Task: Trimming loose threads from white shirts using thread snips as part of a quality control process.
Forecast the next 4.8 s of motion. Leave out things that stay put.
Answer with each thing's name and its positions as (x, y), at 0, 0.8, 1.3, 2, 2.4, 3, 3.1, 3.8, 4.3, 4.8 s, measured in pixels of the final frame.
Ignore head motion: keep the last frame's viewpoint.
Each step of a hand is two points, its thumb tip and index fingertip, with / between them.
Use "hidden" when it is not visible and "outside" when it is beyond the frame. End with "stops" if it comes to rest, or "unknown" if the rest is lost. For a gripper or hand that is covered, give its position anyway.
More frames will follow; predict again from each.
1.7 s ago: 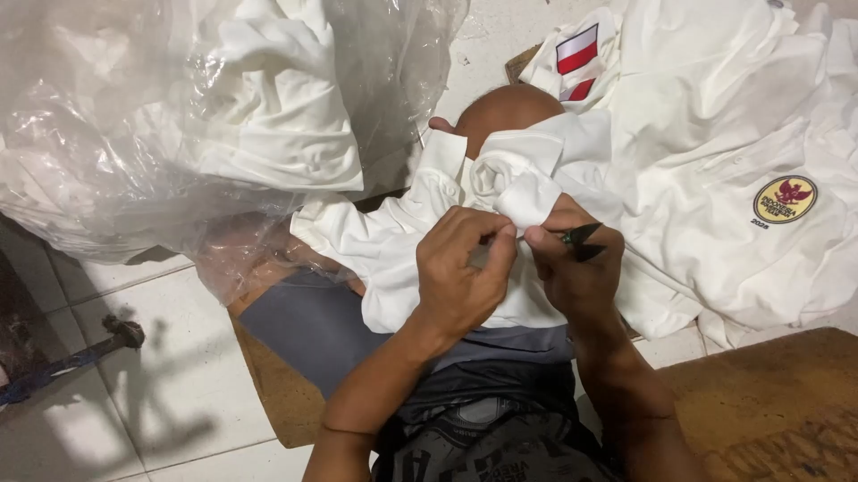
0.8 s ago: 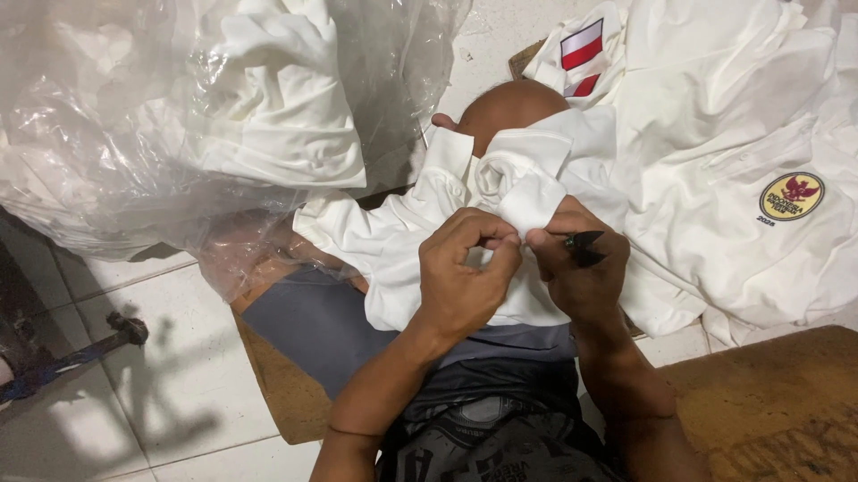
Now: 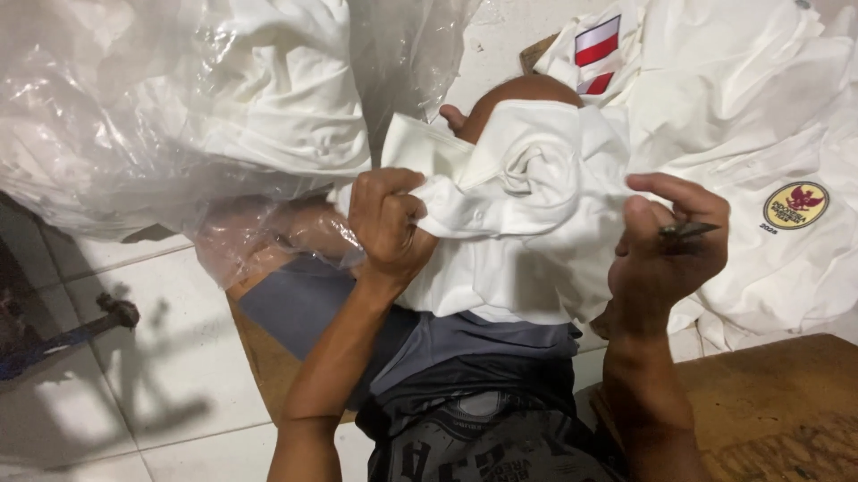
thread snips: (684, 233) (507, 201) (521, 205) (505, 236) (496, 227) (482, 212) (468, 207) (504, 234) (517, 233) (511, 235)
white polo shirt with badge: (516, 214) (501, 221) (499, 220) (497, 212) (471, 222) (472, 219) (477, 215) (490, 198) (489, 209) (479, 209)
left hand: (412, 187)/(412, 213) (431, 196)/(423, 194) (398, 207)/(409, 210) (400, 194)/(380, 220) (331, 223)/(341, 253) (368, 211)/(347, 244) (378, 193)/(351, 228) (434, 232)/(430, 226) (427, 252)/(432, 251) (441, 264)/(413, 231)
right hand: (636, 198)/(649, 191) (468, 220)/(467, 212) (473, 220)/(481, 219) (485, 215)/(492, 218) (484, 243)/(495, 247) (446, 232)/(426, 201) (439, 239)/(424, 223) (457, 228)/(466, 211) (465, 234)/(484, 215) (462, 235)/(479, 215)

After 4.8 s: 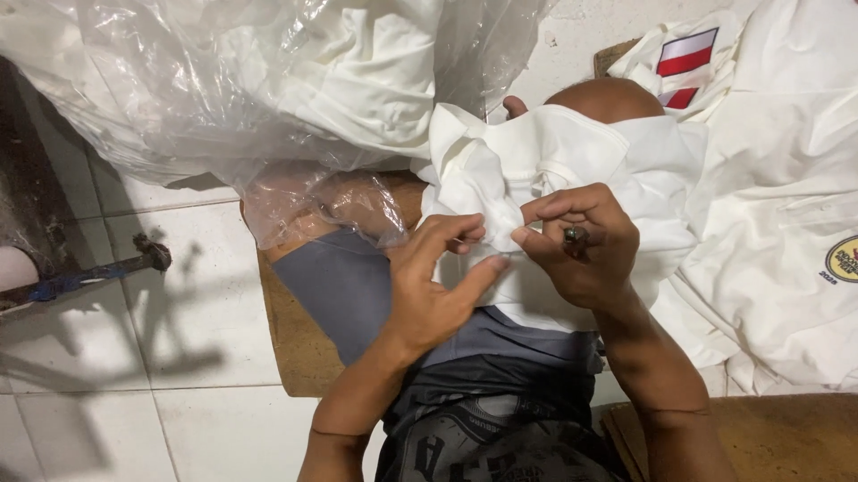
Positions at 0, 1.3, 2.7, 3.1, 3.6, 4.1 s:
thread snips: (575, 240) (582, 261) (526, 246) (648, 236) (539, 245) (679, 180)
white polo shirt with badge: (550, 208) (560, 212) (546, 213) (535, 217) (538, 205) (520, 206)
left hand: (502, 257)/(479, 219) (501, 238)/(503, 238) (512, 246)/(511, 251) (287, 209)/(270, 205) (407, 174)/(409, 165) (366, 185)/(384, 169)
right hand: (522, 231)/(546, 213) (529, 238)/(549, 226) (537, 260)/(542, 243) (582, 216)/(614, 200) (510, 243)/(510, 218) (627, 144)/(647, 144)

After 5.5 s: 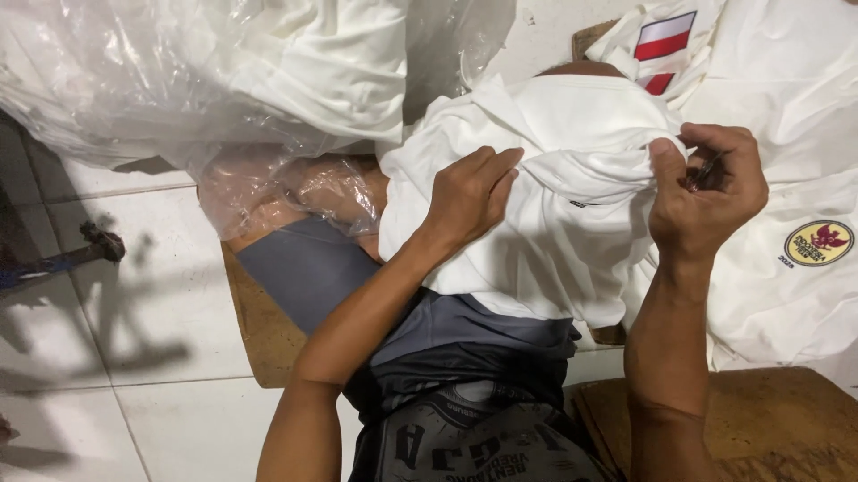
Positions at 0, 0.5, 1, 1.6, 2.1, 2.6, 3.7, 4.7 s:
thread snips: (702, 171) (709, 173) (731, 137) (578, 192) (626, 193) (563, 209) (587, 196) (590, 207)
white polo shirt with badge: (536, 201) (538, 195) (546, 194) (533, 198) (520, 218) (530, 210) (525, 232) (534, 232)
left hand: (508, 170)/(518, 154) (463, 173)/(464, 177) (498, 213)/(488, 166) (553, 81)/(577, 114) (534, 156)/(562, 149) (492, 226)/(496, 232) (479, 199)/(488, 172) (518, 180)/(528, 190)
right hand: (662, 138)/(685, 137) (669, 143)/(696, 138) (663, 101)/(707, 86) (520, 163)/(580, 131) (572, 177)/(601, 160) (518, 210)/(544, 195) (573, 153)/(572, 177) (545, 178)/(545, 165)

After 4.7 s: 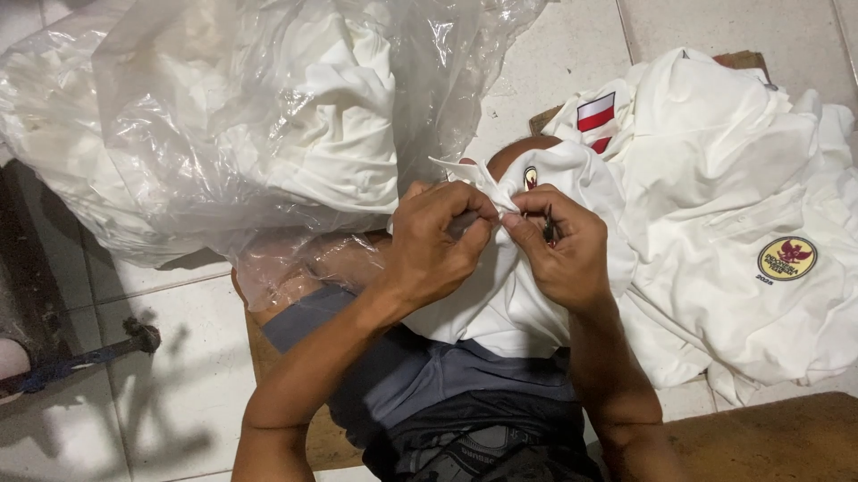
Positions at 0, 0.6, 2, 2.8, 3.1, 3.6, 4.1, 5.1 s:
thread snips: (550, 232) (551, 228) (557, 258) (535, 284) (539, 275) (519, 293) (525, 312) (557, 228)
white polo shirt with badge: (507, 254) (506, 253) (512, 245) (516, 246) (518, 247) (518, 246) (520, 242) (507, 257)
left hand: (486, 214)/(492, 219) (489, 211)/(513, 199) (505, 230)/(507, 223) (486, 240)/(494, 233) (484, 244)/(491, 241) (489, 231)/(493, 231) (494, 238)/(510, 242) (492, 283)/(505, 223)
right hand: (510, 214)/(509, 204) (504, 221)/(510, 208) (506, 232)/(509, 232) (507, 240)/(504, 246) (507, 242)/(501, 239) (507, 242)/(502, 239) (512, 259)/(504, 254) (516, 225)/(523, 226)

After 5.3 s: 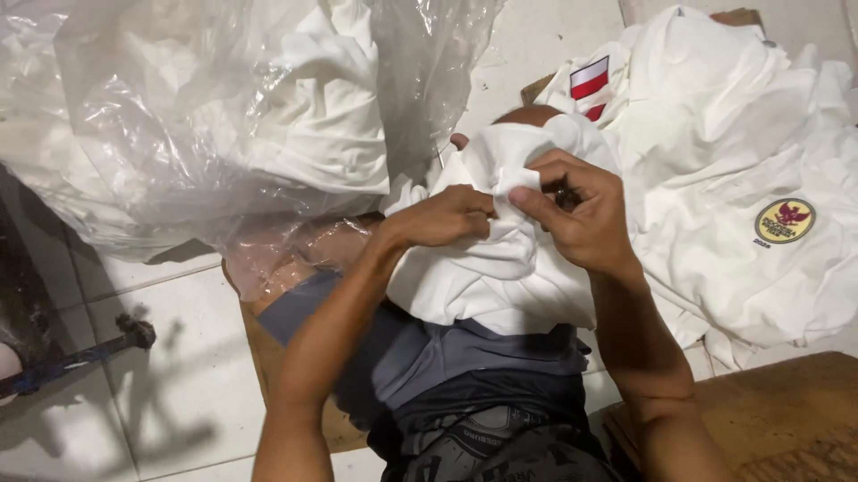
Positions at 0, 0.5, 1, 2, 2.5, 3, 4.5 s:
thread snips: (563, 194) (585, 179) (544, 176) (519, 190) (522, 183) (524, 204) (532, 239)
white polo shirt with badge: (503, 234) (496, 226) (505, 234) (500, 239) (503, 232) (501, 231) (539, 194)
left hand: (486, 232)/(501, 227) (425, 212)/(428, 186) (456, 173)/(466, 162) (452, 186)/(454, 170) (455, 185)/(456, 174) (464, 184)/(467, 165) (476, 197)/(490, 192)
right hand: (515, 189)/(521, 189) (550, 163)/(558, 159) (491, 162)/(500, 152) (473, 178)/(477, 168) (476, 181)/(479, 173) (474, 187)/(478, 178) (492, 195)/(500, 223)

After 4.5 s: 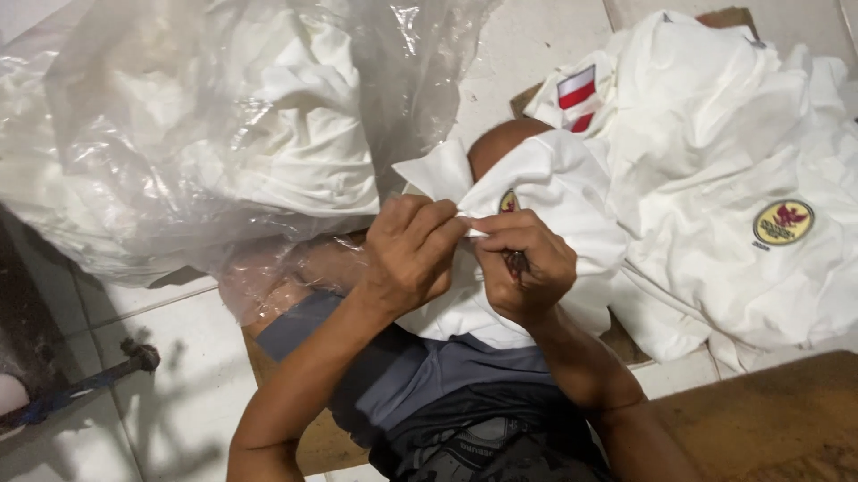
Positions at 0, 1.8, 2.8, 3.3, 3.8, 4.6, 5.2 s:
white polo shirt with badge: (509, 234) outside (737, 293) stops
white polo shirt with badge: (295, 127) (295, 127) (383, 13) (465, 114) (544, 256) (447, 276) (436, 284)
left hand: (457, 226)/(471, 221) (686, 51)/(674, 26) (295, 166)/(145, 132) outside (421, 413)/(444, 369) (407, 268)/(404, 233) (395, 232)/(386, 214)

